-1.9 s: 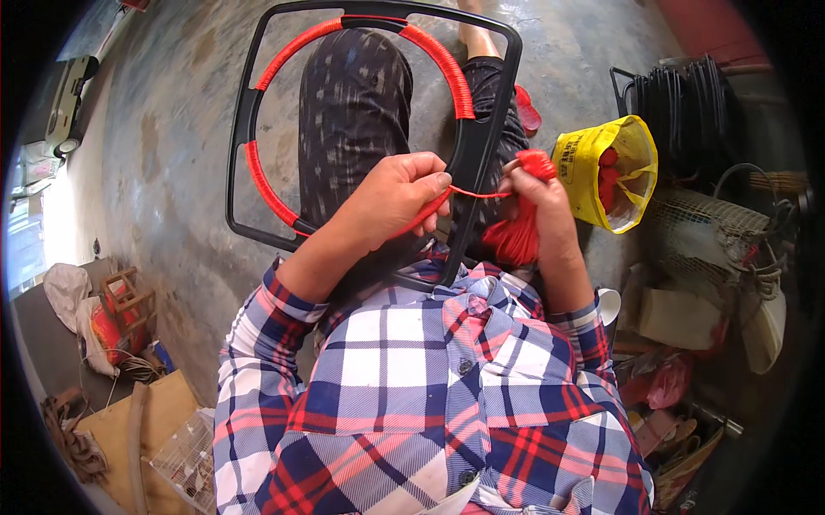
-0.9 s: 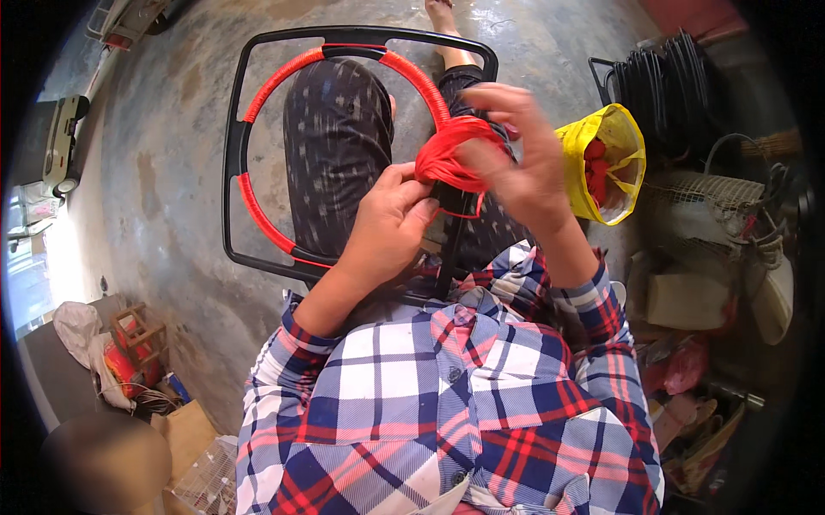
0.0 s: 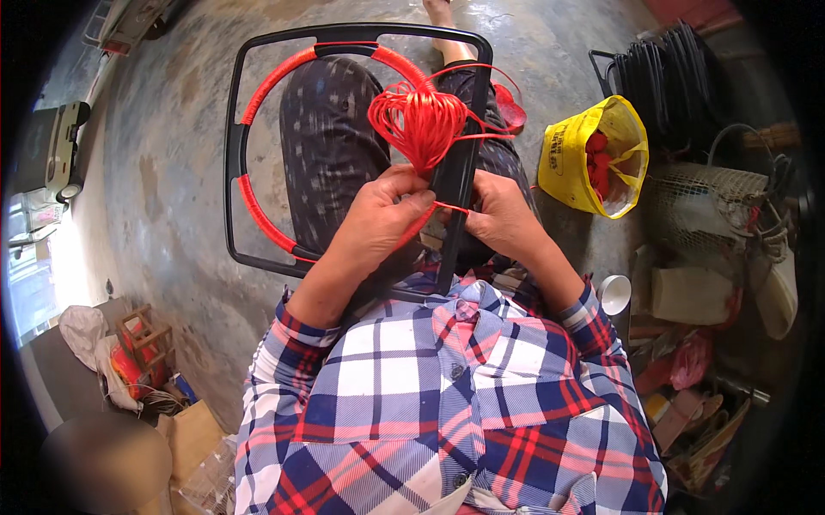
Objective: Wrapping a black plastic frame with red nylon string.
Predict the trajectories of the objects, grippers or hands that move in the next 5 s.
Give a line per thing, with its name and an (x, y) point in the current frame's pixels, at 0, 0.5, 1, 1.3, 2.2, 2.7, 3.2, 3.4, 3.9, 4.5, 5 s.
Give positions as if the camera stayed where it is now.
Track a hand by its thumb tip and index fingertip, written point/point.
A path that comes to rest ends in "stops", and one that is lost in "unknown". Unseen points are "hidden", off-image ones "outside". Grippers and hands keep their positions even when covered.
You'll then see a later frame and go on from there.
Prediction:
black plastic frame with red-wrapped ring: (348, 158) (345, 159) (342, 159) (344, 155) (346, 160) (348, 160) (348, 162) (346, 165) (342, 170) stops
bundle of red nylon string: (419, 129) (470, 149) (636, 266) (577, 225) (518, 243) (531, 240) (534, 237) (531, 241) (535, 247) (645, 232) (545, 257)
left hand: (431, 199)/(435, 194) (428, 193)/(432, 193) (432, 193)/(438, 191) (433, 192)/(437, 173) (433, 216)/(435, 205) (423, 194)/(430, 196) (424, 193)/(428, 202) (423, 197)/(429, 202) (417, 201)/(425, 198) (418, 198)/(428, 200) (403, 181)/(428, 192)
right hand: (449, 214)/(451, 190) (504, 184)/(493, 160) (691, 231)/(665, 234) (611, 184)/(591, 174) (509, 240)/(511, 220) (525, 238)/(523, 212) (527, 224)/(529, 204) (523, 228)/(525, 211) (524, 244)/(524, 225) (670, 199)/(662, 199) (557, 270)/(541, 241)

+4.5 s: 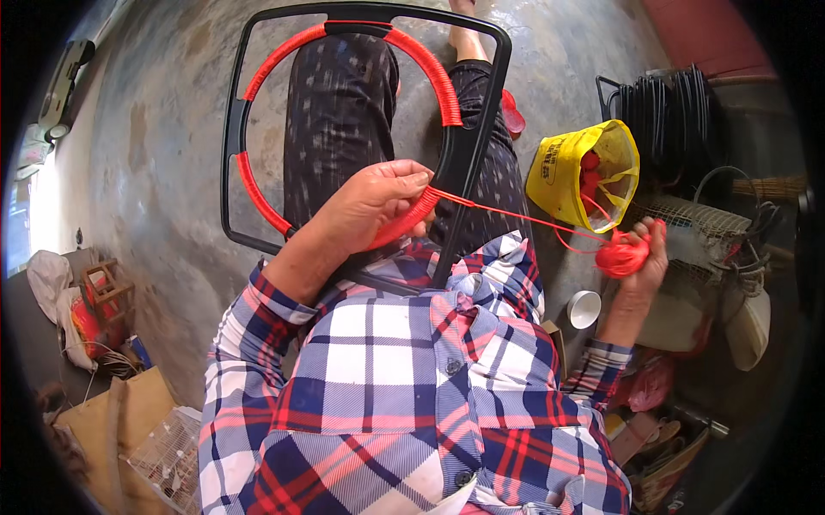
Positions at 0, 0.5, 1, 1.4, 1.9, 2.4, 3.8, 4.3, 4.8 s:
bundle of red nylon string: (628, 251) (534, 257) (459, 215) (422, 177) (550, 252) (590, 237) (530, 236) (558, 190) (450, 125)
left hand: (425, 174)/(432, 179) (411, 155)/(433, 172) (422, 166)/(433, 169) (406, 167)/(409, 161) (414, 163)/(415, 160) (430, 174)/(433, 172) (435, 179)/(441, 179) (431, 175)/(439, 179) (422, 174)/(426, 153)
right hand: (657, 224)/(649, 223) (543, 271)/(532, 240) (461, 202)/(462, 168) (442, 195)/(446, 143) (566, 239)/(559, 232) (603, 219)/(597, 220) (520, 223)/(524, 229) (556, 173)/(561, 152) (510, 154)/(540, 135)

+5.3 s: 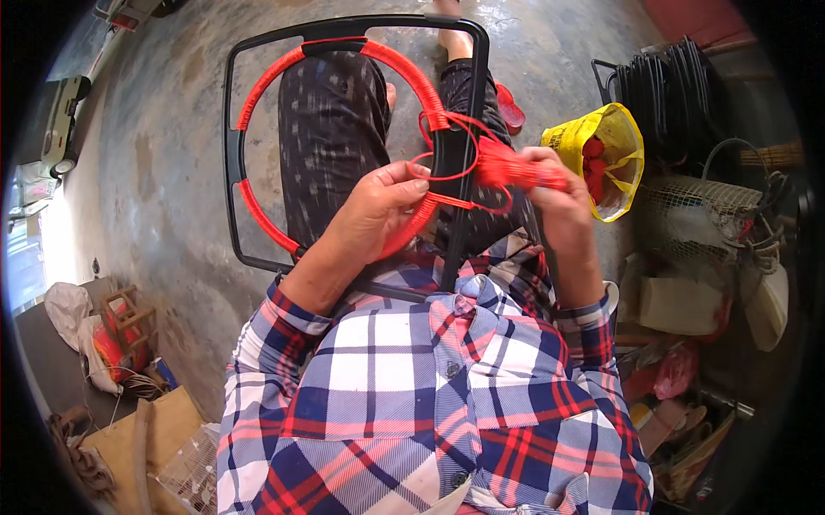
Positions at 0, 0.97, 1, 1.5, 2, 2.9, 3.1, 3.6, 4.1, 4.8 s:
bundle of red nylon string: (518, 170) (545, 215) (546, 220) (699, 261) (485, 227) (507, 169) (523, 251) (609, 228) (581, 232) (554, 220)
left hand: (420, 184)/(433, 170) (433, 199)/(431, 189) (433, 200)/(430, 190) (435, 189)/(436, 174) (411, 154)/(446, 161) (390, 173)/(399, 160) (388, 161)/(402, 153) (414, 156)/(446, 155) (417, 175)/(432, 173) (418, 187)/(430, 179)
right hand: (537, 189)/(526, 175) (523, 214)/(525, 197) (525, 221)/(526, 202) (720, 258)/(714, 257) (468, 231)/(469, 207) (530, 162)/(540, 136) (539, 239)/(541, 229) (623, 196)/(618, 198) (582, 204)/(581, 213) (540, 206)/(539, 203)

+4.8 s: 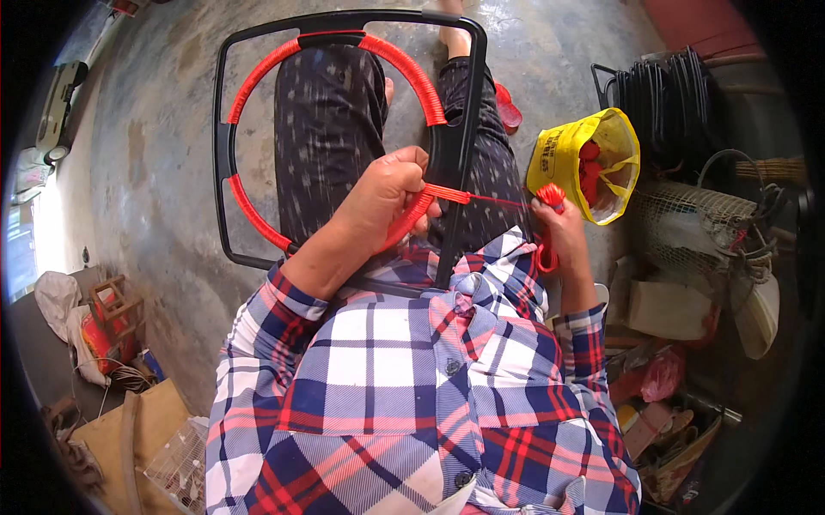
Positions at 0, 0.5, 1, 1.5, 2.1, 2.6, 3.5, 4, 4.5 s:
bundle of red nylon string: (549, 221) (416, 158) (416, 139) (535, 185) (493, 232) (500, 227) (502, 208) (567, 230) (656, 245)
left hand: (417, 183)/(429, 176) (417, 167)/(420, 133) (430, 186)/(450, 161) (428, 172)/(441, 164) (423, 170)/(434, 166) (425, 169)/(431, 165) (439, 189)/(438, 173) (437, 185)/(433, 175) (399, 139)/(428, 153)
right hand: (536, 206)/(535, 204) (440, 169)/(429, 149) (468, 201)/(470, 176) (589, 201)/(562, 166) (511, 263)/(500, 237) (535, 264)/(505, 251) (490, 202)/(489, 182) (565, 225)/(565, 202) (678, 241)/(671, 220)

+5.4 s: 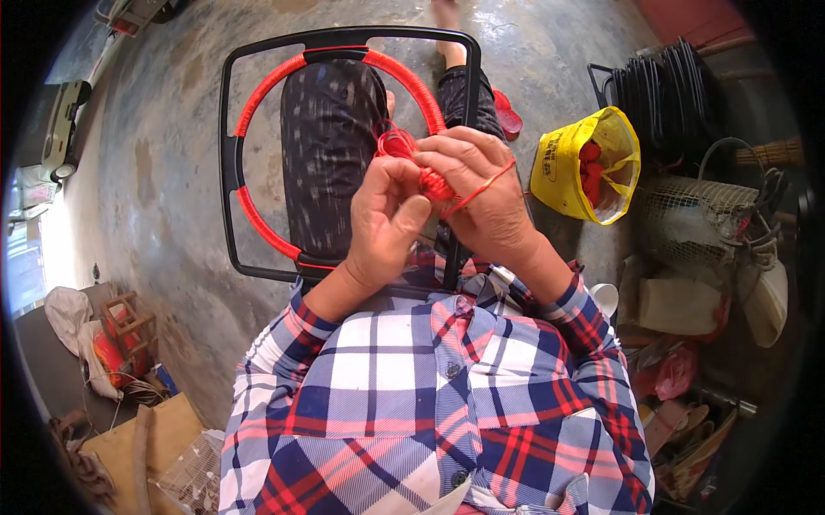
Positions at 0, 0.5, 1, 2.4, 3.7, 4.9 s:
bundle of red nylon string: (418, 167) (559, 245) (572, 217) (499, 138) (644, 236) (683, 272)
left hand: (423, 191)/(420, 174) (391, 149)/(414, 150) (425, 164)/(453, 159) (393, 157)/(409, 135) (427, 172)/(436, 158) (433, 180)/(439, 167)
right hand: (435, 191)/(430, 154) (588, 216)/(579, 225) (582, 186)/(572, 166) (499, 154)/(499, 119) (691, 220)/(674, 202) (712, 269)/(706, 267)

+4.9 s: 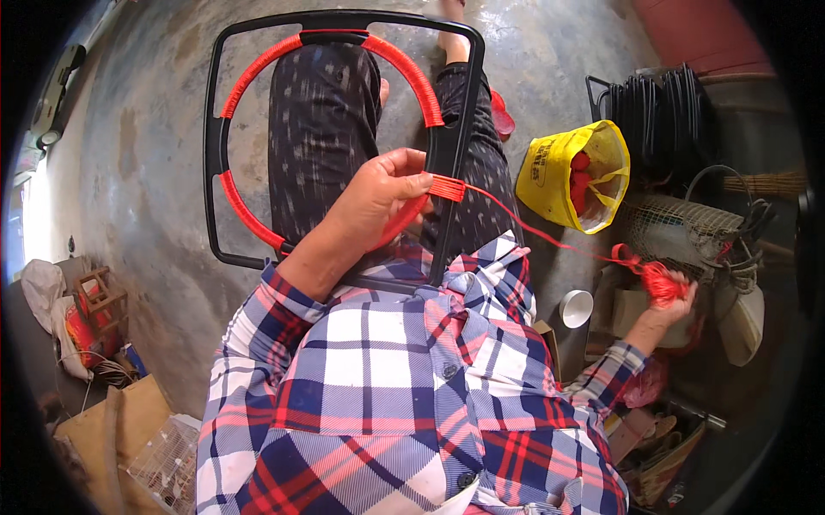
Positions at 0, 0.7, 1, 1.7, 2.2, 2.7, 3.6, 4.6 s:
bundle of red nylon string: (663, 283) (468, 215) (421, 135) (638, 252) (496, 216) (529, 220) (498, 236) (481, 215)
left hand: (430, 175)/(435, 162) (414, 162)/(428, 164) (423, 178)/(414, 162) (399, 144)/(416, 140) (419, 160)/(446, 157) (431, 171)/(437, 180) (429, 192)/(426, 194) (413, 194)/(426, 192)
right hand: (692, 283)/(685, 280) (462, 188)/(467, 159) (435, 188)/(426, 145) (669, 234)/(659, 233) (480, 196)/(472, 176) (545, 182)/(536, 201) (482, 225)/(484, 213) (468, 196)/(465, 185)

